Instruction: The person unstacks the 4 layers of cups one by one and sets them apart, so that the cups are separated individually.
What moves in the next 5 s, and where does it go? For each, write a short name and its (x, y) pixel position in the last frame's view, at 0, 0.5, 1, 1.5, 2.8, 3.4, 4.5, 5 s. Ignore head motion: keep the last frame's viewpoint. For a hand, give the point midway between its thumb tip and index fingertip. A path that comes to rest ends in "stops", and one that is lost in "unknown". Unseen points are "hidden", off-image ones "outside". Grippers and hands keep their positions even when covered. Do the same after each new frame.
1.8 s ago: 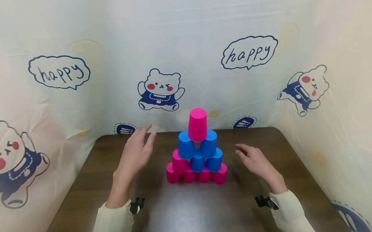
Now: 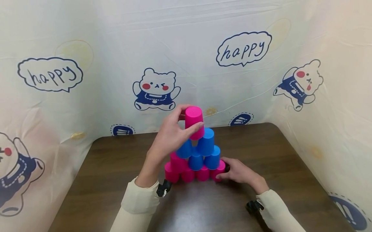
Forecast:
pink plastic cup: (195, 122) (173, 117) (143, 122) (125, 142) (117, 159) stops
blue plastic cup: (185, 150) (185, 150) (185, 150) (185, 150) (185, 150) (185, 150) (185, 150) (181, 143)
left hand: (192, 116) (170, 110) (137, 115) (119, 138) (110, 156) (109, 134) (181, 137) (181, 139)

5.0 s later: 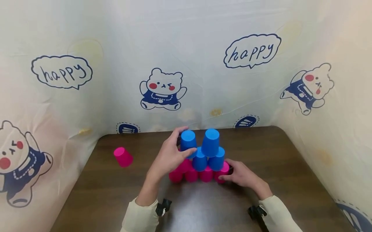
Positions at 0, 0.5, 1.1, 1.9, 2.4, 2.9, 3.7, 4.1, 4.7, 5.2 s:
blue plastic cup: (188, 143) (187, 143) (165, 143) (137, 157) (125, 168) (116, 173) stops
left hand: (186, 139) (185, 139) (161, 139) (131, 152) (119, 164) (109, 169) (107, 169) (101, 156) (129, 143) (157, 140)

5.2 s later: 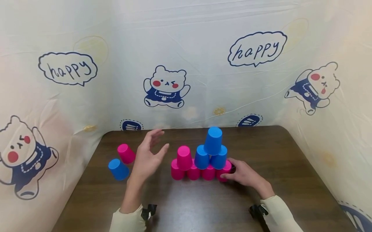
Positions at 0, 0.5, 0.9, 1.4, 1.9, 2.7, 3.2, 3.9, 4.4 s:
blue plastic cup: (213, 140) (213, 140) (213, 140) (213, 140) (213, 139) (194, 135) (161, 135) (130, 159) (128, 171)
left hand: (160, 138) (185, 136) (201, 135) (213, 135) (213, 136) (191, 130) (155, 129) (123, 154) (120, 167)

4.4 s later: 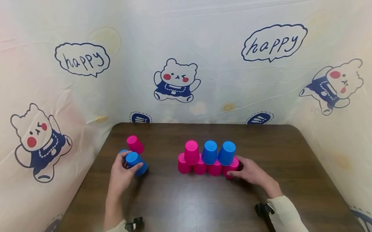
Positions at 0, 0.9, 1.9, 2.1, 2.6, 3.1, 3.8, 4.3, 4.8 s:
pink plastic cup: (192, 152) (192, 152) (192, 152) (192, 152) (192, 152) (192, 152) (192, 152) (185, 146) (165, 138)
left hand: (129, 158) (128, 161) (130, 143) (142, 140) (173, 147) (190, 150) (190, 150) (181, 144) (159, 136)

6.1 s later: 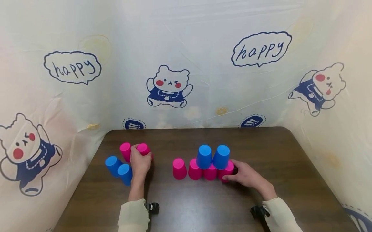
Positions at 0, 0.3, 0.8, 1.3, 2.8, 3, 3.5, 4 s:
blue plastic cup: (204, 157) (204, 157) (204, 157) (204, 157) (204, 156) (204, 156) (199, 155) (182, 150)
left hand: (139, 150) (139, 150) (137, 143) (164, 137) (202, 153) (201, 154) (196, 152) (177, 146)

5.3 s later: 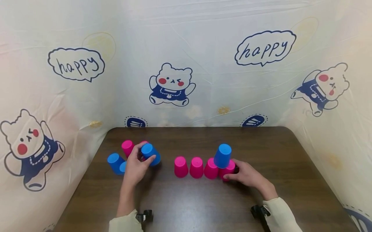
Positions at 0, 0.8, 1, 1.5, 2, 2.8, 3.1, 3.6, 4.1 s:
left hand: (144, 150) (143, 156) (143, 157) (143, 158) (144, 154) (155, 142) (171, 143) (192, 145) (206, 149)

